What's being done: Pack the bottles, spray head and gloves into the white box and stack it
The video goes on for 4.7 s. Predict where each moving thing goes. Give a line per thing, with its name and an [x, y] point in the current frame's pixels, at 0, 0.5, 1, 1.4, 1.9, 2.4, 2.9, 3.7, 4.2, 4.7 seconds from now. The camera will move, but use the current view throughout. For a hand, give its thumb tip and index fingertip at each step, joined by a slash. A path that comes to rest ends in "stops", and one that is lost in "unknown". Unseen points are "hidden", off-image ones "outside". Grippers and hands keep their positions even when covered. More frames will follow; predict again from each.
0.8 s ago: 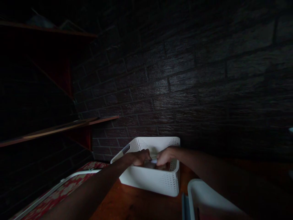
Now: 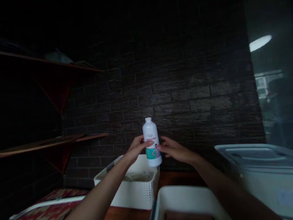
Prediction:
white bottle with teal label: [152, 143] [180, 154] [176, 151] [178, 151] [178, 152] [178, 151] [177, 150] [173, 156] [171, 154] [171, 155]
left hand: [154, 142]/[154, 140] [175, 148]/[177, 143] [178, 154]/[175, 139] [176, 150]/[176, 142] [177, 153]/[173, 140] [176, 153]/[171, 139] [176, 153]/[171, 137] [168, 143]/[170, 139] [166, 142]/[169, 139] [168, 144]/[169, 140]
right hand: [157, 147]/[157, 139] [180, 161]/[178, 150] [178, 161]/[175, 147] [178, 153]/[177, 148] [179, 154]/[176, 148] [180, 153]/[176, 147] [180, 154]/[176, 147] [176, 158]/[172, 150] [171, 173]/[168, 158] [171, 180]/[167, 161]

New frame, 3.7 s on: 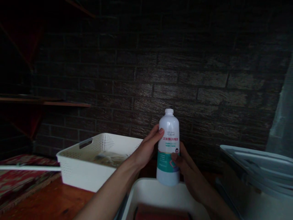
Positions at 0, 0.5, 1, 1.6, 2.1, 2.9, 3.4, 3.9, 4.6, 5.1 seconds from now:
white bottle with teal label: [168, 149] [166, 146] [166, 146] [162, 148] [161, 148] [160, 149] [159, 149] [160, 153] [161, 147] [161, 155]
left hand: [165, 129]/[169, 126] [163, 128]/[167, 125] [166, 131]/[167, 127] [163, 126]/[164, 126] [165, 128]/[163, 128] [165, 129]/[162, 127] [164, 127]/[162, 126] [162, 126]/[165, 127] [163, 128]/[163, 126] [159, 127]/[165, 127]
right hand: [172, 152]/[168, 140] [161, 171]/[160, 149] [160, 181]/[158, 153] [159, 180]/[157, 156] [155, 183]/[157, 156] unknown

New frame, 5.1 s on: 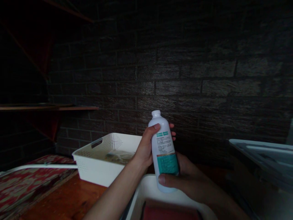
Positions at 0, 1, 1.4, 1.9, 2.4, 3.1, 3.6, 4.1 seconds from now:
white bottle with teal label: [164, 152] [165, 145] [165, 149] [164, 149] [164, 150] [165, 144] stops
left hand: [161, 124]/[167, 123] [170, 128]/[167, 125] [167, 127]/[167, 124] [169, 129]/[169, 126] [159, 120]/[171, 127] [168, 127]/[168, 126] [167, 126]/[169, 124] [165, 126]/[167, 123]
right hand: [159, 180]/[156, 154] [157, 175]/[161, 150] [159, 174]/[159, 151] [160, 180]/[157, 150] [160, 179]/[157, 152] [157, 178]/[158, 150] unknown

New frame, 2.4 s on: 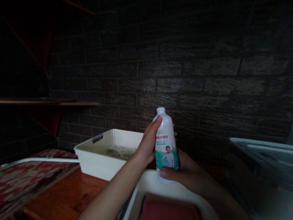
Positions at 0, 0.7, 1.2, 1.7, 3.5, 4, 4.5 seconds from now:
white bottle with teal label: [165, 146] [166, 141] [167, 140] [166, 141] [165, 141] [167, 140] [168, 141]
left hand: [161, 117]/[172, 124] [170, 124]/[170, 123] [168, 123]/[170, 121] [166, 123]/[169, 120] [169, 140]/[173, 125] [172, 126]/[171, 125] [177, 132]/[176, 130]

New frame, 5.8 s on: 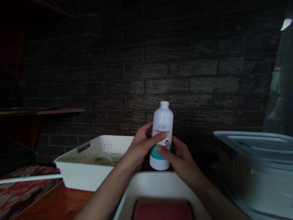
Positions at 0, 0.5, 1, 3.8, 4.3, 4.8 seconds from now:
white bottle with teal label: [162, 136] [162, 135] [159, 137] [169, 154] [163, 143] [166, 157]
left hand: [167, 134]/[164, 126] [167, 138]/[163, 124] [170, 150]/[163, 130] [177, 176]/[179, 138] [175, 162]/[169, 126] [184, 182]/[184, 147]
right hand: [157, 147]/[157, 137] [154, 151]/[158, 137] [154, 159]/[158, 137] unknown

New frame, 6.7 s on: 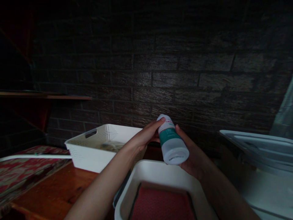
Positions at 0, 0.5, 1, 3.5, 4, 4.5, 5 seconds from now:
white bottle with teal label: [171, 139] [171, 135] [171, 133] [170, 199] [168, 200] [167, 199] [165, 199]
left hand: [166, 119]/[168, 125] [164, 126]/[166, 127] [180, 160]/[170, 140] unknown
right hand: [175, 125]/[163, 132] [176, 125]/[164, 130] [166, 134]/[160, 139] [179, 197]/[179, 207] [178, 192]/[180, 199] unknown

